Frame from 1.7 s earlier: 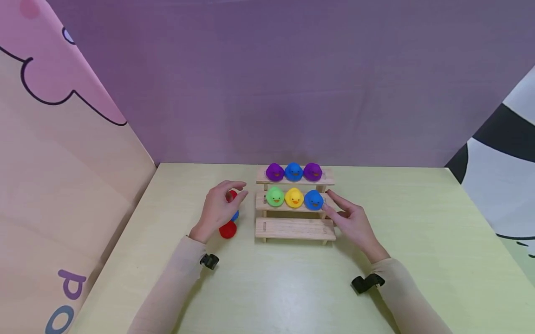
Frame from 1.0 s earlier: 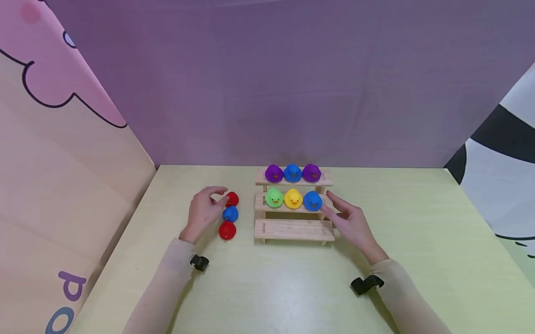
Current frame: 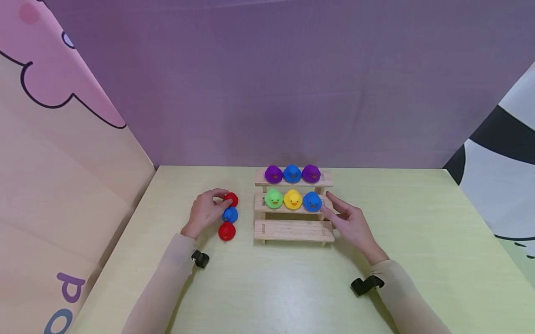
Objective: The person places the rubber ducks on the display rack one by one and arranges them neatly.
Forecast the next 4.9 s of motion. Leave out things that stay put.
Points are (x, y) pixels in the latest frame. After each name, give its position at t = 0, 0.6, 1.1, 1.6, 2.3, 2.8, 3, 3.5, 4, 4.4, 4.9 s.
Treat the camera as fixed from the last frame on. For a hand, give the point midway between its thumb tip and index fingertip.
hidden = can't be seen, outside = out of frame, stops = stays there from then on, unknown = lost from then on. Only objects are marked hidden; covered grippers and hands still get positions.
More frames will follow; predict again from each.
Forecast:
red rubber duck: (231, 200) (231, 200) (227, 199) (224, 199) (225, 199) (230, 201) (232, 203) (236, 207) (242, 213) (246, 217) (254, 221)
left hand: (241, 196) (241, 196) (238, 196) (235, 195) (236, 195) (241, 198) (243, 200) (246, 205) (252, 211) (256, 215) (262, 219)

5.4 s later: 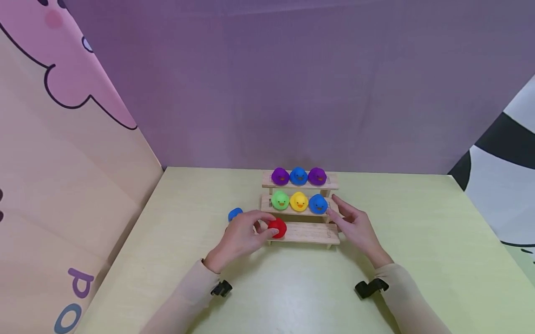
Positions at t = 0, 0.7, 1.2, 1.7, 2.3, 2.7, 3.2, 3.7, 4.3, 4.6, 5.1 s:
red rubber duck: (278, 228) (305, 231) (314, 232) (318, 232) stops
left hand: (286, 225) (314, 227) (326, 228) (329, 227) (330, 227) (328, 228) (307, 227) (285, 224) (263, 209) (253, 207) (249, 209)

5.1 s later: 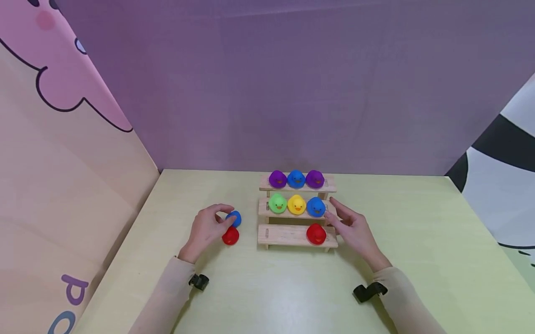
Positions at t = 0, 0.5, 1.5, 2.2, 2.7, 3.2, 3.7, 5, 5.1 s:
blue rubber duck: (233, 219) (233, 218) (236, 215) (243, 217) (249, 221) (258, 225) (272, 231) (297, 232) (297, 232)
left hand: (246, 212) (245, 216) (247, 212) (255, 215) (261, 218) (271, 221) (284, 228) (311, 230) (311, 230)

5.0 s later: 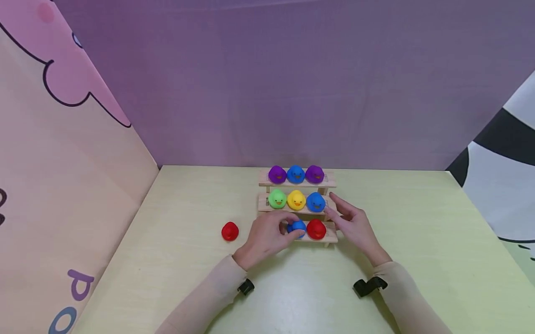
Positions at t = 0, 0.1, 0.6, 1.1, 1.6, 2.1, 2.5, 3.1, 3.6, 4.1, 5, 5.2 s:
left hand: (311, 226) (311, 226) (308, 226) (292, 227) (282, 226) (272, 223) (257, 224) (245, 226) (245, 230) (245, 231) (249, 224) (251, 223)

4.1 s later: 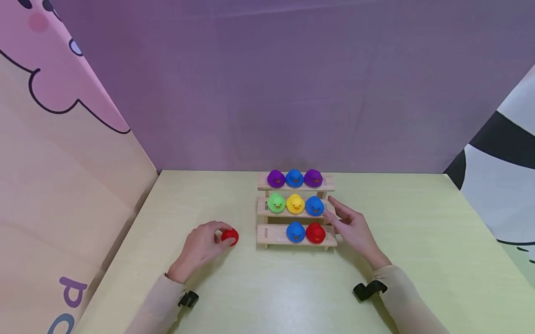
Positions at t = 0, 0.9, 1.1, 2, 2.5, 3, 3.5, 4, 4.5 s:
red rubber duck: (230, 237) (233, 231) (236, 229) (249, 227) (259, 227) (270, 230) (276, 231) stops
left hand: (245, 235) (248, 228) (251, 227) (262, 224) (271, 225) (283, 227) (290, 229) (293, 230) (288, 225)

